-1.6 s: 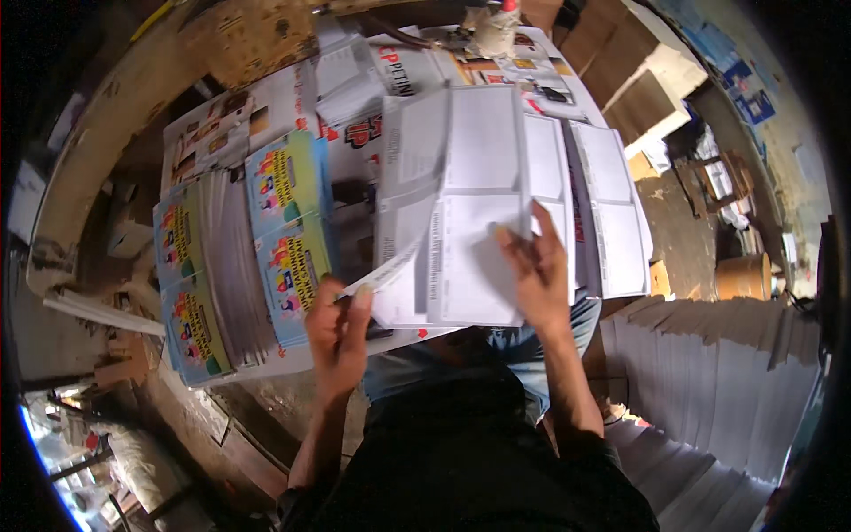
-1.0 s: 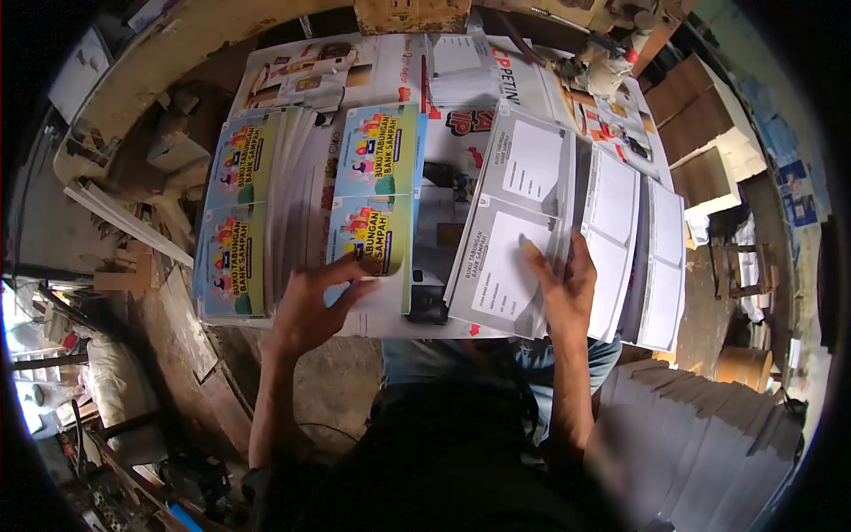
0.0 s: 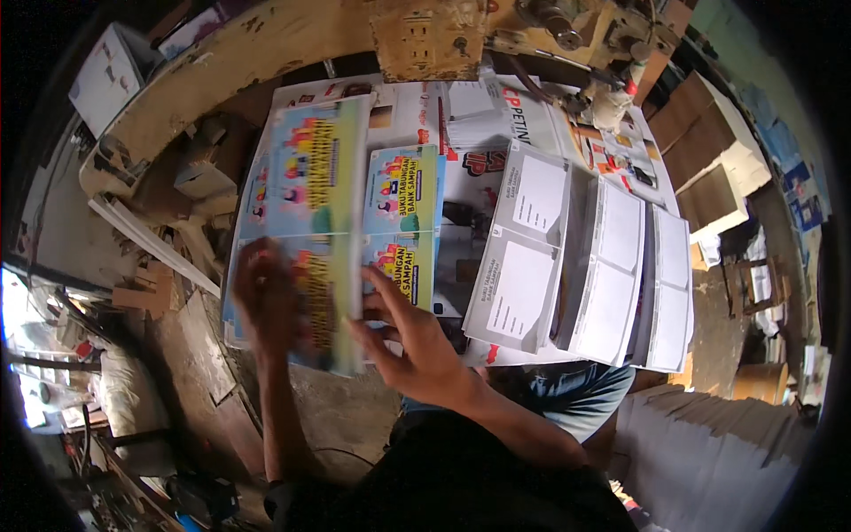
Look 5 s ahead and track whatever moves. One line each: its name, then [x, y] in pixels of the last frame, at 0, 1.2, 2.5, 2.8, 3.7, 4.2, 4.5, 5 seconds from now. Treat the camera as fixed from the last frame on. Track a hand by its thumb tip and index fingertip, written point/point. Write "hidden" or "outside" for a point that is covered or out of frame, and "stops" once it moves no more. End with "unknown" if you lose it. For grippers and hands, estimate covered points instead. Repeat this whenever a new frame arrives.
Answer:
colorful booklet cover: [312, 233] [304, 254] [304, 254] [304, 254] [304, 254] [304, 254] [305, 247] [276, 253]
white printed form sheets: [669, 286] [673, 301] [604, 273] [622, 272] [535, 258] [404, 319] hidden hidden
left hand: [277, 255]/[274, 245] [599, 360]/[611, 332] [510, 341]/[508, 312] [489, 309]/[478, 316] [384, 330]/[376, 309] [370, 326]/[367, 322] [318, 289]/[267, 232] [313, 289]/[248, 229]
right hand: [359, 329]/[365, 273] [686, 337]/[692, 335] [619, 304]/[632, 292] [633, 303]/[650, 287] [546, 292]/[575, 268] [420, 264]/[436, 232] [412, 277]/[426, 242] [408, 269]/[433, 224]

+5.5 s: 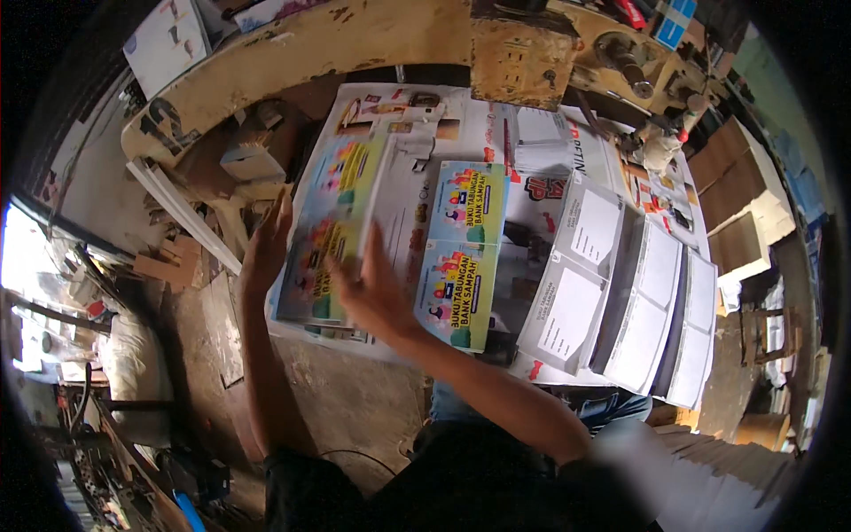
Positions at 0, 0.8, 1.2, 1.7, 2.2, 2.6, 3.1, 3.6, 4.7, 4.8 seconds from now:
white printed form sheets: [691, 326] [691, 326] [691, 326] [681, 325] [713, 340] [636, 305] [635, 310] [665, 295] [593, 288] [590, 293]
left hand: [296, 224]/[289, 199] [318, 224]/[309, 194] [369, 205]/[357, 168] [637, 384]/[650, 356] [631, 363]/[623, 361] [626, 389]/[636, 357] [557, 360]/[571, 323] [528, 333]/[523, 322] [552, 376]/[553, 336] [518, 379]/[527, 305]
right hand: [330, 265]/[369, 220] [319, 322]/[359, 265] [480, 363]/[476, 335] [698, 361]/[708, 357] [719, 376]/[730, 365] [655, 347]/[665, 328] [654, 341]/[664, 327] [687, 328]/[701, 310] [614, 332]/[632, 310] [624, 327]/[628, 314]

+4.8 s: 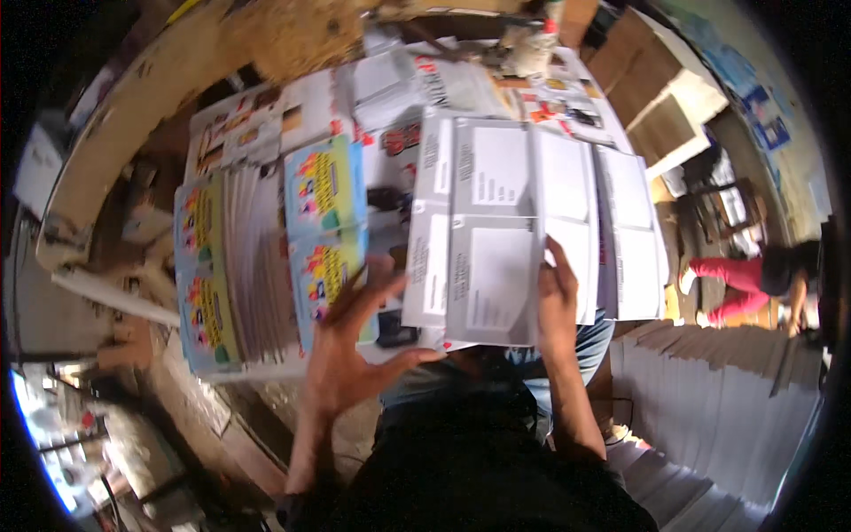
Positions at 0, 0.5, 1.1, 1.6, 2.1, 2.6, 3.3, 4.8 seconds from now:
colorful booklet cover: [326, 235] [321, 228] [316, 232] [169, 250] [195, 232] [192, 266] stops
white printed form sheets: [632, 229] [632, 229] [632, 229] [632, 229] [629, 232] [674, 257] [659, 251] [608, 219]
left hand: [423, 357]/[400, 277] [325, 327]/[317, 303] [288, 316]/[280, 297] [164, 271]/[161, 264] [200, 230]/[188, 218] [570, 331]/[581, 268] [554, 303]/[540, 311] [405, 286]/[411, 287]
right hand: [541, 258]/[545, 239] [518, 242]/[537, 208] [329, 270]/[339, 225] [377, 295]/[386, 229] [650, 261]/[665, 252] [686, 293]/[691, 278] [669, 289]/[681, 269] [629, 258]/[658, 236]

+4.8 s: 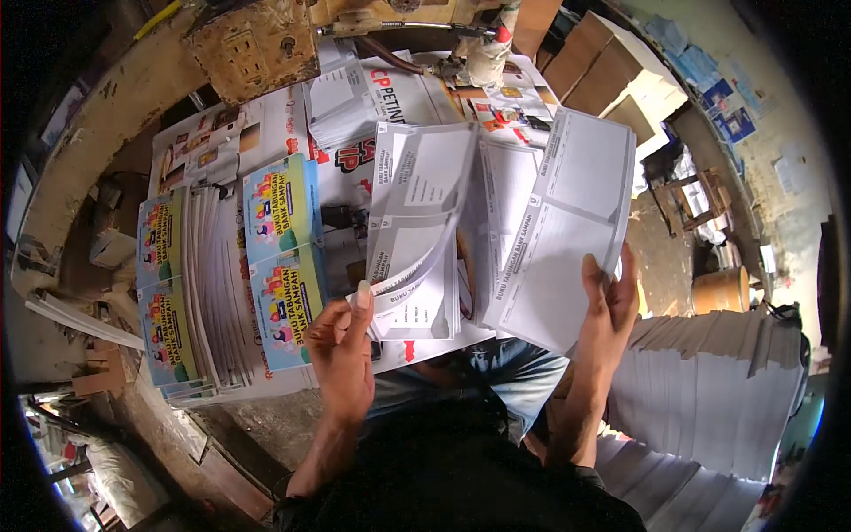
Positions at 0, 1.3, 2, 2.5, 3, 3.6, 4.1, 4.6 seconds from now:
white printed form sheets: [565, 226] [377, 229] hidden hidden hidden hidden hidden hidden
colorful booklet cover: [286, 255] [272, 243] [218, 274] [156, 277] [196, 295] stops
white printed form sheets: [592, 222] [592, 222] [592, 222] [592, 222] [604, 238] [616, 249] [531, 251] [527, 246]
left hand: [367, 303]/[373, 304] [259, 338]/[267, 329] [192, 316]/[197, 305] [147, 320]/[132, 299] [541, 324]/[538, 297] [535, 321]/[522, 318] [454, 352]/[465, 280] [430, 331]/[432, 297]
right hand: [588, 263]/[617, 239] [413, 259]/[434, 215] [272, 351]/[267, 281] [577, 275]/[583, 257] [626, 279]/[635, 274] [634, 288]/[646, 268] [583, 269]/[572, 274] [548, 278]/[565, 253]

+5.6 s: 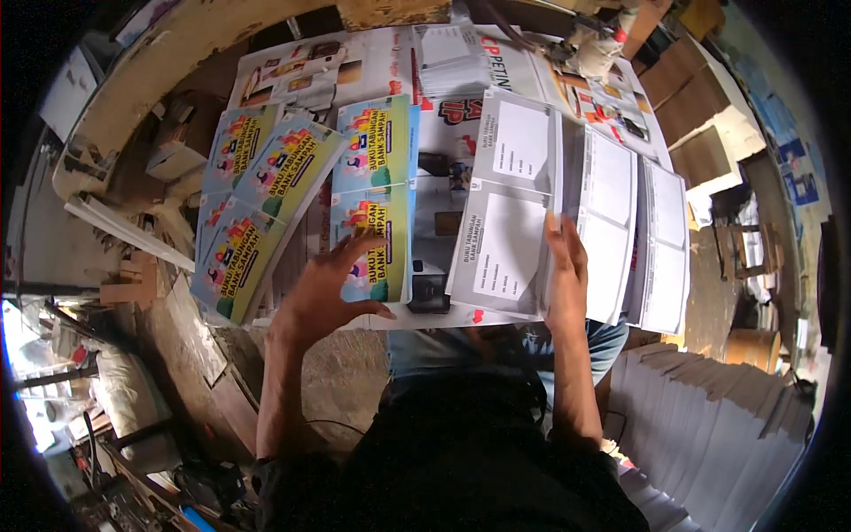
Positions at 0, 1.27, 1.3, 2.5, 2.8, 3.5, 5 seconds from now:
colorful booklet cover: [262, 213] [219, 222] [228, 218] hidden hidden hidden hidden
colorful booklet cover: [371, 193] [353, 202] [352, 195] [240, 202] [227, 213] stops
white printed form sheets: [664, 243] [664, 243] [664, 243] [664, 243] [655, 249] [679, 260] [630, 234]
left hand: [387, 311]/[380, 240] [219, 216]/[203, 213] [218, 221]/[202, 219] [225, 170]/[209, 138] [581, 283]/[597, 251] [598, 289]/[575, 296] [473, 277]/[464, 274]
right hand: [552, 221]/[562, 225] [387, 234]/[414, 183] [376, 234]/[403, 180] [598, 293]/[614, 270] [675, 295]/[690, 291] [684, 310]/[698, 294] [645, 283]/[668, 257]

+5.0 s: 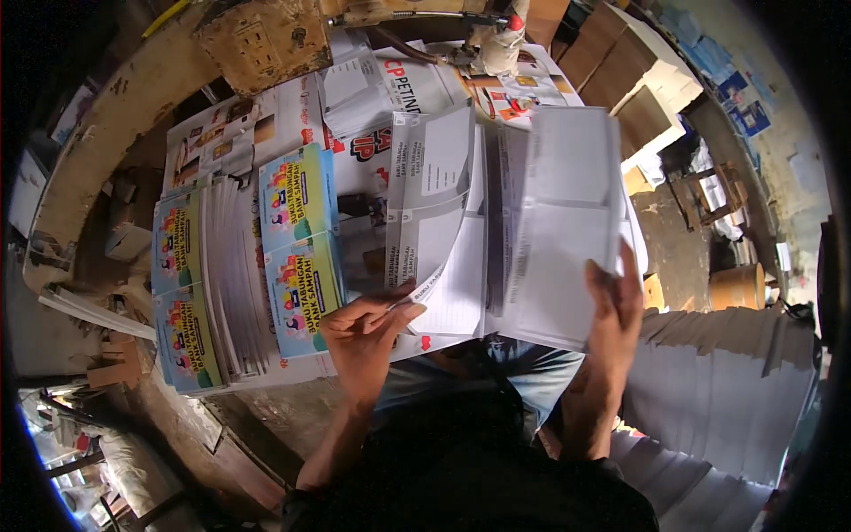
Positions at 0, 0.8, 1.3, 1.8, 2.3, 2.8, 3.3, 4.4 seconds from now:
white printed form sheets: [565, 223] [438, 226] [335, 324] hidden hidden hidden hidden hidden
colorful booklet cover: [299, 246] [298, 251] [292, 241] [214, 273] [187, 272] [187, 289] stops
white printed form sheets: [606, 224] [606, 224] [606, 224] [606, 224] [606, 224] [615, 229] [628, 251] [539, 229]
left hand: [409, 309]/[400, 309] [324, 346]/[310, 298] [293, 333]/[294, 333] [196, 292]/[193, 289] [168, 305]/[144, 294] [553, 307]/[558, 275] [548, 288]/[529, 291] [444, 332]/[442, 266]
right hand: [588, 270]/[609, 237] [464, 256]/[487, 230] [332, 276]/[339, 226] [287, 353]/[282, 283] [521, 267]/[533, 238] [639, 268]/[651, 257] [649, 291]/[657, 275] [558, 265]/[579, 243]

